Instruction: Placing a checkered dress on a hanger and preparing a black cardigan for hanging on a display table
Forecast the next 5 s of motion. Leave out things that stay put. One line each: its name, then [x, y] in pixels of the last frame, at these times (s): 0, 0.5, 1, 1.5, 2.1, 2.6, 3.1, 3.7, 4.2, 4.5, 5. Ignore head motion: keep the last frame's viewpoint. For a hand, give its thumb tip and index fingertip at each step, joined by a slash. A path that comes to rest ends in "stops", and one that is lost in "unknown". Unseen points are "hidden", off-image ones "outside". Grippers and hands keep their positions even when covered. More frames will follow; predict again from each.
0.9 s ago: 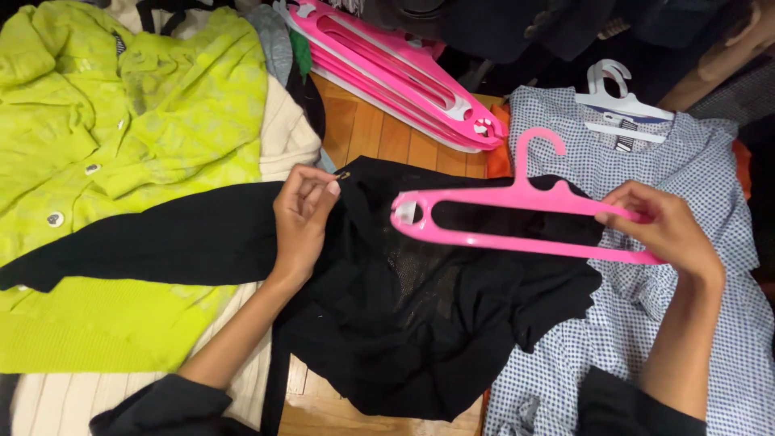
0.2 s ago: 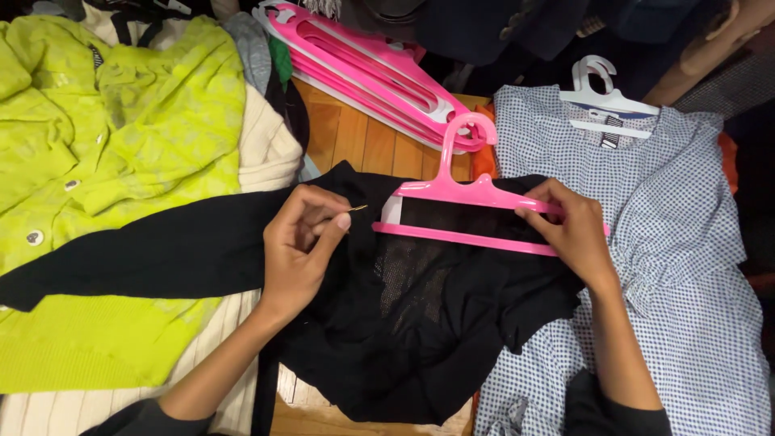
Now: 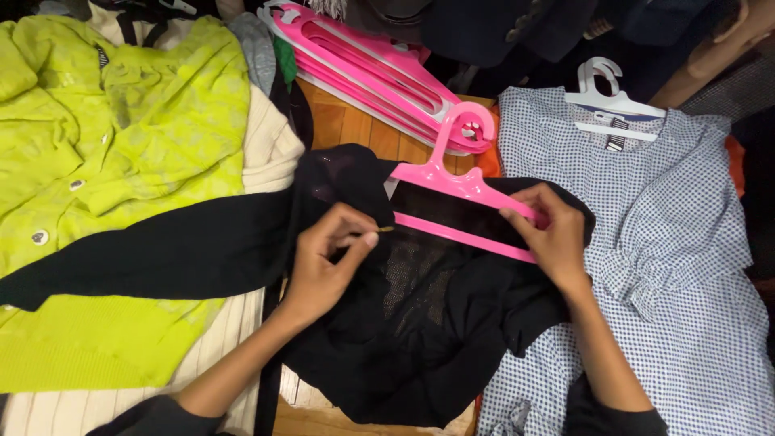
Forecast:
pink plastic hanger: [434, 194] [433, 192] [440, 185] [440, 188] [436, 197] [444, 188] [457, 179] [440, 193] [431, 172] [426, 164] [427, 165]
black mesh cardigan: [400, 291] [404, 284] [408, 272] [406, 282] [403, 292] [403, 281] [400, 274] [400, 287] [405, 277] stops
left hand: [372, 236]/[372, 228] [392, 261]/[392, 261] [399, 309]/[396, 312] [390, 294]/[404, 282] [394, 177]/[392, 176] [375, 163]/[386, 146] [323, 142]/[330, 130] [369, 182]/[362, 170] [360, 166]/[346, 160] stops
right hand: [500, 211]/[510, 199] [495, 205]/[506, 194] [507, 200]/[517, 195] [507, 200]/[519, 191] [502, 204]/[514, 195] [510, 200]/[523, 190] [517, 196]/[531, 189] [509, 200]/[522, 191] [614, 190]/[606, 179] [551, 218]/[564, 205] [616, 199]/[616, 194]

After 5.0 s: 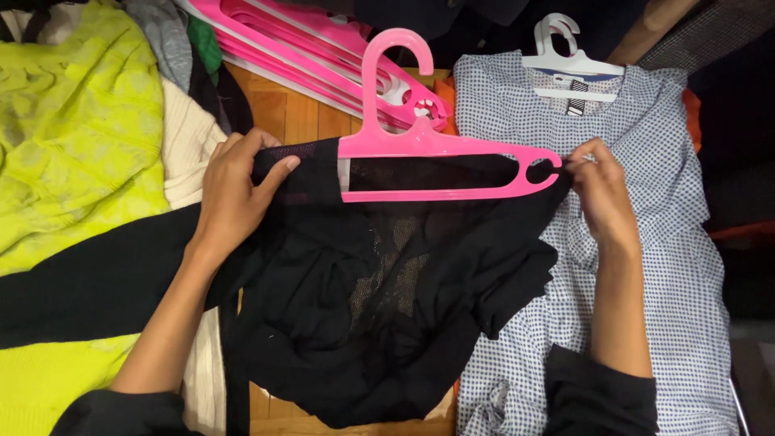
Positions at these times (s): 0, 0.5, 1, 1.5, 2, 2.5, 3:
right hand: [575, 168]/[574, 164] [526, 209]/[535, 195] [581, 152]/[574, 162] [587, 151]/[579, 157] [567, 178]/[572, 174] [579, 155]/[597, 148] [535, 168]/[554, 138]

